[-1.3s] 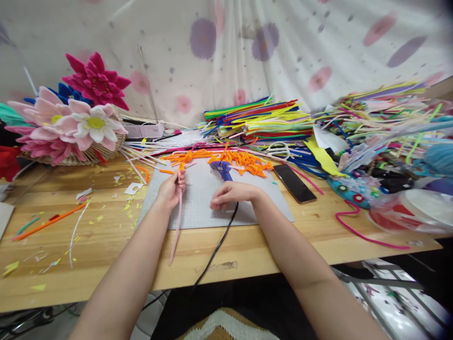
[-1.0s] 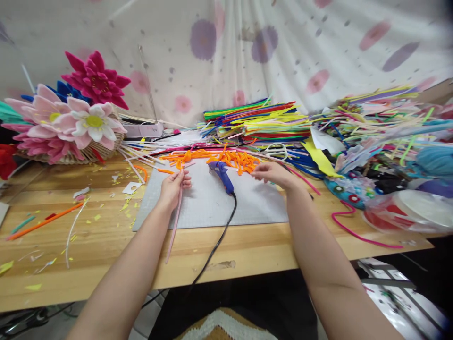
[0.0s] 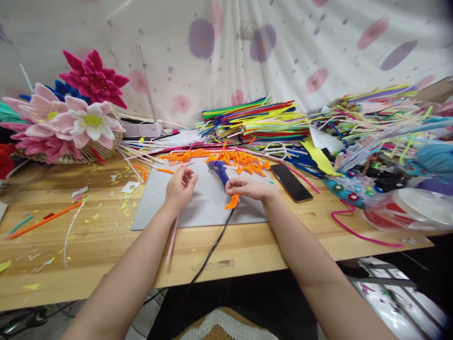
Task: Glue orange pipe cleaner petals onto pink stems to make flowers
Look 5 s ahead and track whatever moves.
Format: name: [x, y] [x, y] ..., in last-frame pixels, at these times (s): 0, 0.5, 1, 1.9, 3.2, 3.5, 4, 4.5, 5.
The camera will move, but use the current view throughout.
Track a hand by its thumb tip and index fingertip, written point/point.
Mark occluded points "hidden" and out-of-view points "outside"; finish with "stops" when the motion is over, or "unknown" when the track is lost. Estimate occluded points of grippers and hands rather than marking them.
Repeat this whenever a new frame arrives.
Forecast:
blue hot glue gun: [220, 170] [220, 170] [232, 161] [226, 173] stops
orange pipe cleaner petal: [233, 202] [212, 190] [205, 179] [197, 177] stops
left hand: [197, 177]/[194, 174] [214, 189]/[212, 185] [206, 182]/[204, 181] [197, 180]/[197, 179] stops
right hand: [228, 193]/[229, 194] [224, 174]/[227, 179] [227, 169]/[228, 166] [221, 180]/[226, 184] stops

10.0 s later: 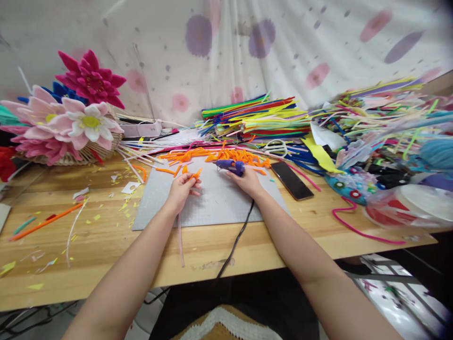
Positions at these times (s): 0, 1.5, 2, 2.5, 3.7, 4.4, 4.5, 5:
left hand: [198, 178]/[197, 177] [191, 182]/[184, 182] [188, 171]/[187, 173] [192, 178]/[196, 175] stops
right hand: [226, 173]/[229, 173] [200, 176]/[201, 174] [206, 172]/[207, 169] [203, 168]/[206, 170] [201, 172]/[203, 171] stops

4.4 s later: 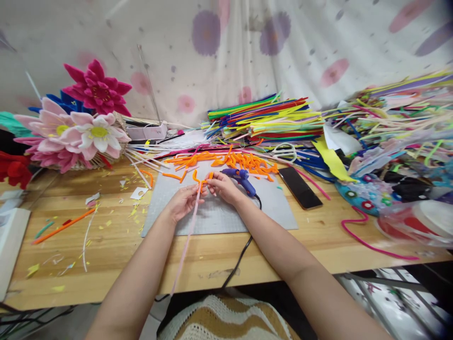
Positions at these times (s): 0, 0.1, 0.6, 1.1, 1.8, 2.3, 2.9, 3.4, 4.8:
pink pipe cleaner stem: [190, 236] [190, 236] [185, 233] [187, 232] [204, 221] [190, 184] [189, 184] [190, 184] [197, 215]
orange pipe cleaner petal: [208, 178] [208, 178] [208, 178] [206, 177] [188, 171] [186, 171] [182, 172] [182, 172] [196, 163]
left hand: [199, 188]/[204, 185] [199, 186]/[204, 186] [198, 186]/[202, 185] [198, 185]/[200, 185] [188, 177]/[188, 176] [187, 177]/[187, 176] [188, 177]/[186, 178] [188, 177]/[189, 176] [195, 171]/[199, 171]
right hand: [207, 181]/[208, 180] [206, 181]/[207, 180] [206, 183]/[206, 181] [204, 181]/[202, 178] [188, 186]/[189, 185] [189, 182]/[188, 186] [189, 184]/[188, 188] [188, 184]/[188, 188] [261, 177]/[265, 174]

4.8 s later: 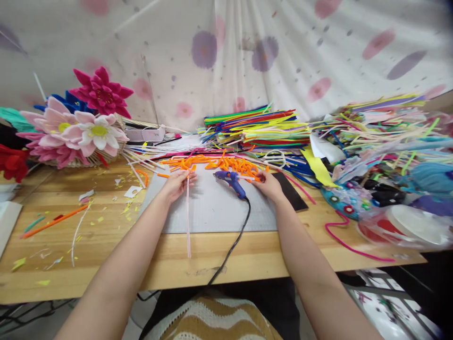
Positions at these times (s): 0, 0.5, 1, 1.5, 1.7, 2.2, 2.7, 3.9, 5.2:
blue hot glue gun: [231, 179] [231, 179] [231, 179] [231, 179] [231, 179] [231, 179] [230, 180] [221, 181] [223, 179]
pink pipe cleaner stem: [188, 213] [191, 207] [191, 208] [198, 211] stops
orange pipe cleaner petal: [190, 165] [192, 165] [193, 165] [204, 172] stops
orange pipe cleaner petal: [260, 178] [255, 180] [250, 189] [248, 199] [222, 200] [194, 182] [185, 180] [191, 179] [194, 178]
left hand: [189, 172]/[193, 173] [188, 168]/[197, 172] [203, 176]/[199, 177] [184, 174]/[182, 185] [187, 174]/[185, 188] [198, 184]/[194, 180] [192, 180]/[189, 177] stops
right hand: [252, 181]/[256, 179] [256, 180]/[257, 178] [254, 191]/[253, 188] [255, 199]/[251, 197] [232, 200]/[226, 198] [198, 189]/[197, 183] [237, 189]/[239, 185] [216, 187]/[216, 184] [217, 185]/[218, 181]

